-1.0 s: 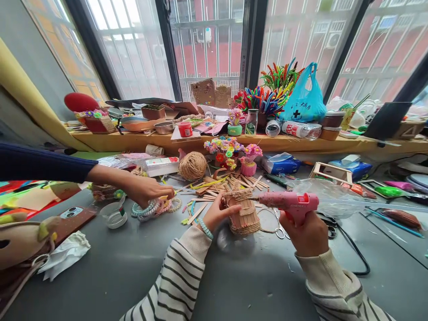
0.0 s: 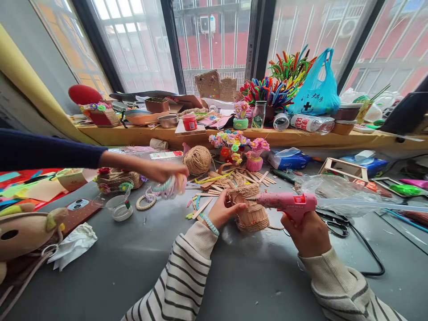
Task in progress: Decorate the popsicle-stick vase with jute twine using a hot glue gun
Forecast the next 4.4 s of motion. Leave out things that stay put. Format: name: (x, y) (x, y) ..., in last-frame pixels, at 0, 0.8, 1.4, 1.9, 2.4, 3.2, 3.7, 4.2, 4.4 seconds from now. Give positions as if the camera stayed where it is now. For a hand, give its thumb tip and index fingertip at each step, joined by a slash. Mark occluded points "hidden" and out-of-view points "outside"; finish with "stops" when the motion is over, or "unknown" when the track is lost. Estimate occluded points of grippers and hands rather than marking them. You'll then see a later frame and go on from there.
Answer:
right hand: (288, 213)/(279, 200) (287, 214)/(284, 202) (286, 213)/(271, 199) (290, 214)/(285, 204) (285, 210)/(288, 209) (285, 214)/(283, 205) (288, 215)/(280, 202) unknown

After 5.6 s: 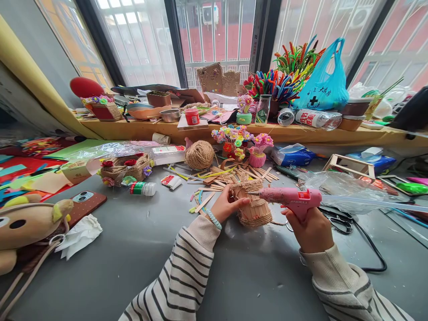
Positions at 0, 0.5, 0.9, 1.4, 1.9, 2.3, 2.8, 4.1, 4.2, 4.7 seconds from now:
popsicle-stick vase with twine: (252, 205) (252, 205) (252, 205) (252, 205) (252, 205) (251, 204) (243, 196) (249, 207) stops
pink hot glue gun: (298, 198) (300, 198) (302, 198) (298, 198) (305, 198) (310, 193) (312, 193) (302, 200) stops
long translucent glue stick: (361, 201) (364, 201) (366, 200) (361, 202) (368, 204) (372, 206) (376, 206) (366, 205) stops
left hand: (249, 199)/(243, 185) (250, 199)/(243, 185) (249, 199)/(243, 185) (249, 199)/(243, 185) (250, 197)/(243, 185) (249, 197)/(244, 184) (236, 187)/(238, 181) (246, 195)/(241, 186) stops
right hand: (286, 207)/(289, 204) (291, 209)/(287, 202) (286, 205)/(298, 215) (291, 210)/(285, 202) (291, 207)/(297, 215) (286, 201)/(295, 208) (291, 200)/(298, 210) (290, 209)/(286, 210) (289, 209)/(290, 214) (284, 205)/(288, 210)

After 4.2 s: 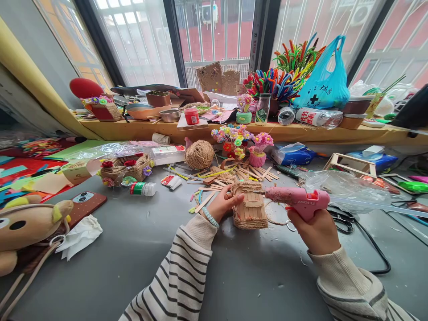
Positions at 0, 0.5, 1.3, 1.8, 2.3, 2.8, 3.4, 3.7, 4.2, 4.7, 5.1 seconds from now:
popsicle-stick vase with twine: (249, 207) (247, 206) (236, 200) stops
pink hot glue gun: (303, 200) (302, 198) (298, 195) (297, 197) (301, 197) (302, 197) (297, 197) (297, 196) (292, 195) (285, 201) (283, 196)
long translucent glue stick: (368, 204) (369, 205) (328, 278) (325, 288) (302, 268) (299, 286) (294, 284) (295, 284) (297, 284) (298, 287) (283, 274)
left hand: (246, 196)/(241, 185) (245, 195)/(239, 183) (227, 213)/(212, 185) (327, 256)/(324, 263) (301, 247)/(311, 264) (305, 246)/(307, 259) (299, 242)/(300, 254) (299, 242)/(303, 252) (297, 235)/(301, 245) (305, 236)/(306, 245) (290, 224)/(292, 235)
right hand: (290, 209)/(290, 214) (284, 204)/(288, 209) (298, 199)/(305, 196) (297, 202)/(306, 194) (300, 202)/(301, 199) (302, 201)/(301, 200) (297, 203)/(297, 200) (296, 203)/(297, 198) (292, 202)/(291, 200) (290, 205)/(288, 196) (288, 206)/(302, 200)

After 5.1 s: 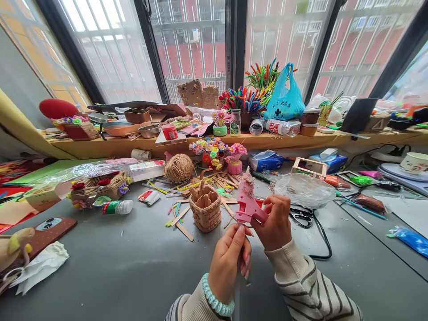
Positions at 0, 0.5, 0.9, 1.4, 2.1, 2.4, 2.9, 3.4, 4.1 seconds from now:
pink hot glue gun: (247, 202) (243, 201) (238, 202) (240, 202) (245, 198) (273, 182) (267, 184) (265, 190) (270, 191)
long translucent glue stick: (239, 272) (235, 273) (225, 274) (230, 274) (235, 271) (311, 194) (312, 183) (311, 186) (313, 190)
left hand: (246, 226)/(251, 236) (240, 221)/(247, 235) (235, 218)/(239, 231) (234, 217)/(242, 231) (233, 222)/(248, 233) (224, 221)/(245, 233) (224, 224)/(244, 239) (224, 226)/(243, 238) (226, 227)/(243, 240)
right hand: (253, 210)/(263, 203) (248, 212)/(253, 211) (243, 213)/(250, 213) (249, 213)/(252, 218) (250, 211)/(256, 208) (267, 196)/(263, 209) (274, 194)/(264, 210) (255, 204)/(262, 197) (258, 207)/(258, 203)

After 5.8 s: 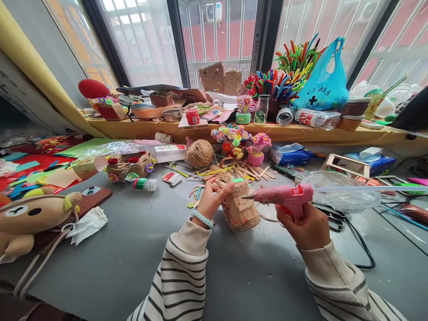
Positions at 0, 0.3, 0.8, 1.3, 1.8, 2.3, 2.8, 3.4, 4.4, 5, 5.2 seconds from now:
long translucent glue stick: (361, 189) (358, 192) (356, 191) (353, 189) stops
left hand: (232, 184)/(221, 178) (235, 185)/(224, 180) (230, 182)/(235, 187) (231, 188)/(239, 191) (233, 191)/(244, 189) (233, 191)/(243, 185) stops
right hand: (279, 206)/(295, 219) (275, 207)/(287, 218) (274, 207)/(289, 219) (276, 207)/(287, 216) (276, 205)/(287, 215) (282, 207)/(286, 213) (283, 209)/(285, 210) (282, 207)/(276, 199) (284, 207)/(276, 198) (286, 209)/(279, 197) (287, 209)/(280, 200)

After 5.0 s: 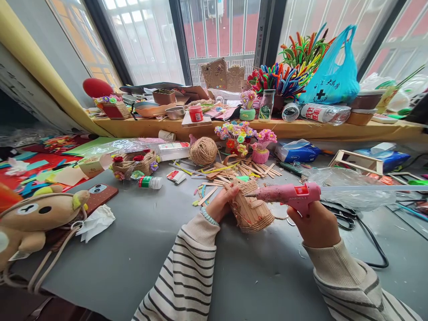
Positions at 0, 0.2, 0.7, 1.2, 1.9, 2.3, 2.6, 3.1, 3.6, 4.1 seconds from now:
right hand: (295, 206)/(288, 195) (296, 207)/(288, 197) (293, 204)/(287, 196) (295, 202)/(291, 189) (296, 206)/(286, 191) (296, 204)/(287, 192) (298, 205)/(291, 197) (297, 204)/(287, 195) (297, 203)/(293, 195) (287, 200)/(296, 201)

